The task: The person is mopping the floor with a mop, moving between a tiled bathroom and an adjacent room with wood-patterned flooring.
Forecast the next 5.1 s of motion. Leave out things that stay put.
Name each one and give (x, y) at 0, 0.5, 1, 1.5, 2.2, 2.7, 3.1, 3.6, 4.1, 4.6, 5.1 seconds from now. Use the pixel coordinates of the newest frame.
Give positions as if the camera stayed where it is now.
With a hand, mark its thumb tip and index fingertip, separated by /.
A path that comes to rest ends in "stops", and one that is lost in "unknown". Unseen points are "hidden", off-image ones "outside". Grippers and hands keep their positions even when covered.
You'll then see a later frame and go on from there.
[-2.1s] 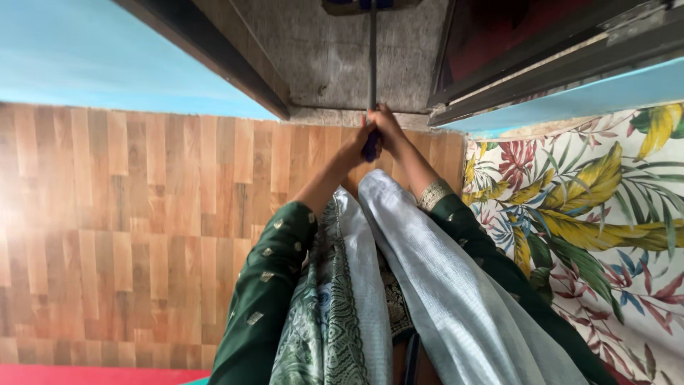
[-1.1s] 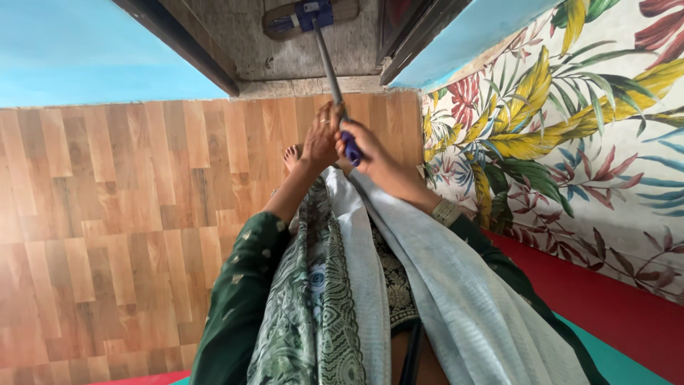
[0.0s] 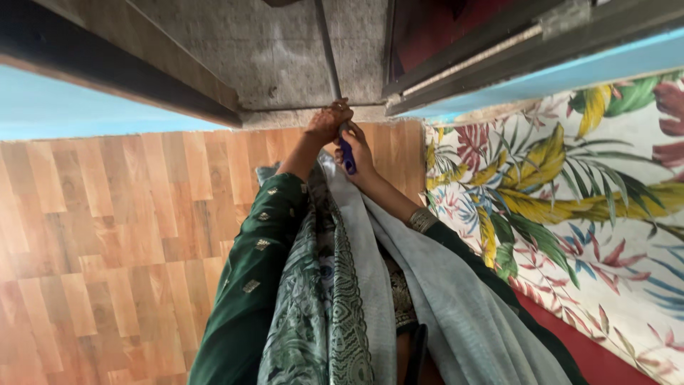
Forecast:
flat mop with grey pole and blue head: (330, 64) (333, 117) (342, 141) (340, 82) (347, 99) (341, 129) (337, 100) (332, 57) (339, 125) (346, 152) (337, 80)
left hand: (343, 128)/(348, 118) (355, 162)/(348, 153) (354, 197)/(360, 188) (352, 136)/(353, 113) (370, 153)/(373, 132) (372, 179)/(364, 178) (367, 160)/(359, 158) (353, 126)/(352, 124) (356, 177)/(354, 174) (377, 212)/(371, 206) (351, 148)/(350, 143)
right hand: (345, 131)/(346, 121) (366, 183)/(367, 152) (339, 206)/(338, 201) (343, 134)/(332, 120) (355, 163)/(353, 147) (353, 222)/(361, 219) (348, 199)/(353, 194) (342, 160)/(345, 154) (340, 213)/(344, 210) (353, 247)/(361, 245) (334, 177)/(339, 174)

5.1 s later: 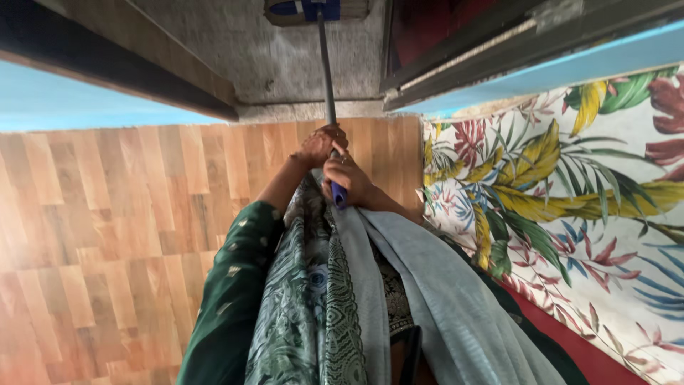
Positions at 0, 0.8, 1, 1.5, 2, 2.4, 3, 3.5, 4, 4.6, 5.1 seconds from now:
flat mop with grey pole and blue head: (328, 86) (326, 110) (335, 141) (328, 124) (312, 68) (321, 89) (338, 152) (310, 104) (301, 77) (316, 141) (311, 108)
left hand: (342, 153)/(342, 148) (345, 167)/(345, 164) (357, 193)/(358, 187) (357, 188)/(355, 180) (330, 132)/(334, 117) (344, 153)/(351, 141) (366, 201)/(368, 197) (336, 163)/(339, 158) (321, 127)/(325, 124) (352, 197)/(355, 189) (347, 167)/(340, 163)
right hand: (325, 184)/(329, 182) (335, 205)/(336, 196) (350, 229)/(352, 225) (347, 220)/(350, 213) (327, 158)/(325, 147) (343, 189)/(344, 180) (359, 241)/(364, 240) (331, 200)/(332, 193) (314, 161)/(312, 154) (334, 224)/(332, 220) (324, 196)/(317, 195)

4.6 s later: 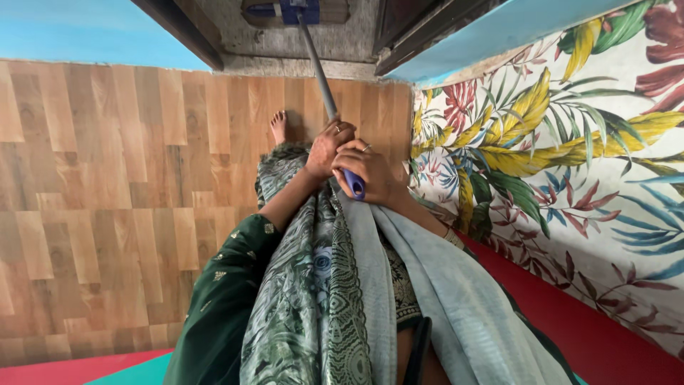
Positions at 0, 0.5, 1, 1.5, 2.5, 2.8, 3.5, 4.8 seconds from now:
flat mop with grey pole and blue head: (324, 86) (319, 53) (314, 10) (314, 62) (337, 222) (332, 232) (329, 224) (350, 260)
left hand: (355, 152)/(358, 143) (350, 123)/(344, 119) (338, 79)/(339, 72) (341, 137)/(337, 134) (349, 270)/(347, 267) (340, 274)/(343, 270) (339, 274)/(341, 270) (358, 306)/(360, 301)
right hand: (337, 172)/(335, 167) (328, 145)/(321, 142) (322, 93)/(320, 86) (328, 161)/(321, 151) (332, 309)/(332, 305) (327, 314)/(327, 311) (323, 316)/(322, 310) (350, 339)/(349, 332)

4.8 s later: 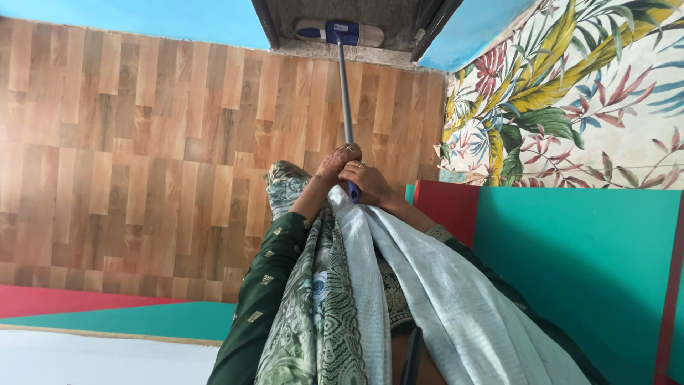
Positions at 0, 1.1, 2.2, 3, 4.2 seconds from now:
flat mop with grey pole and blue head: (346, 105) (334, 37) outside outside outside
left hand: (357, 168)/(359, 161) (345, 108)/(348, 100) outside stops
right hand: (343, 186)/(342, 179) (326, 118)/(326, 111) outside outside outside

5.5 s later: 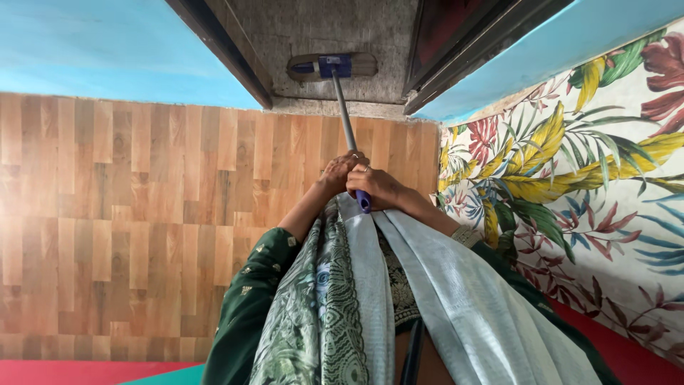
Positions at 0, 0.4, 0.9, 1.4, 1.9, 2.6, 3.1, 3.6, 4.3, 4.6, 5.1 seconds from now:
flat mop with grey pole and blue head: (345, 120) (348, 131) (335, 74) (349, 76) (338, 52) (338, 12) (337, 32) (344, 84) (331, 37) (332, 2) (351, 11)
left hand: (362, 176)/(367, 163) (361, 189)/(366, 175) (347, 149)/(353, 137) (369, 135)/(371, 124) (354, 114)/(360, 103) (352, 93)/(356, 85) (354, 104)/(356, 98) (367, 141)/(362, 119) (348, 110)/(350, 97) (347, 81)/(354, 67) (367, 87)/(371, 73)
right hand: (358, 195)/(354, 192) (358, 207)/(355, 204) (345, 160)/(340, 157) (367, 156)/(362, 151) (354, 132)/(348, 127) (351, 115)/(341, 106) (354, 122)/(344, 112) (354, 161)/(353, 155) (339, 120)/(336, 114) (340, 90)/(335, 82) (364, 94)/(361, 88)

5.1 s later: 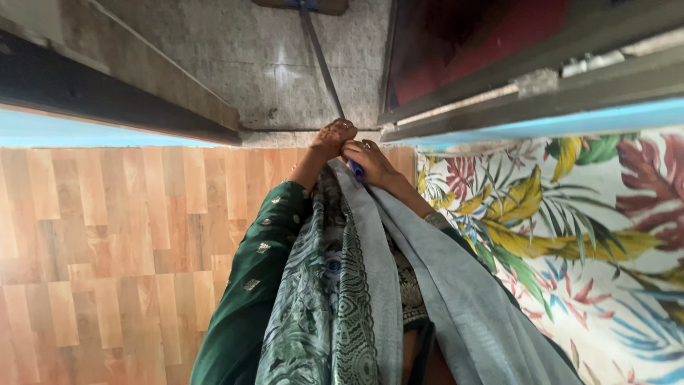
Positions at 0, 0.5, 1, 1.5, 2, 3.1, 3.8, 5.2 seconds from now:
flat mop with grey pole and blue head: (328, 80) (329, 113) (319, 110) (292, 38) (299, 45) (329, 124) (295, 50) (320, 106)
left hand: (348, 145)/(351, 133) (361, 167)/(360, 158) (349, 173)/(344, 164) (317, 107)/(317, 99) (322, 111)/(323, 107) (356, 183)/(350, 177) (325, 116)/(326, 109) (354, 169)/(356, 161)
right hand: (349, 163)/(346, 158) (354, 200)/(358, 186) (328, 193)/(338, 191) (297, 122)/(304, 115) (311, 141)/(312, 131) (338, 202)/(347, 200) (297, 127)/(309, 123) (336, 194)/(342, 190)

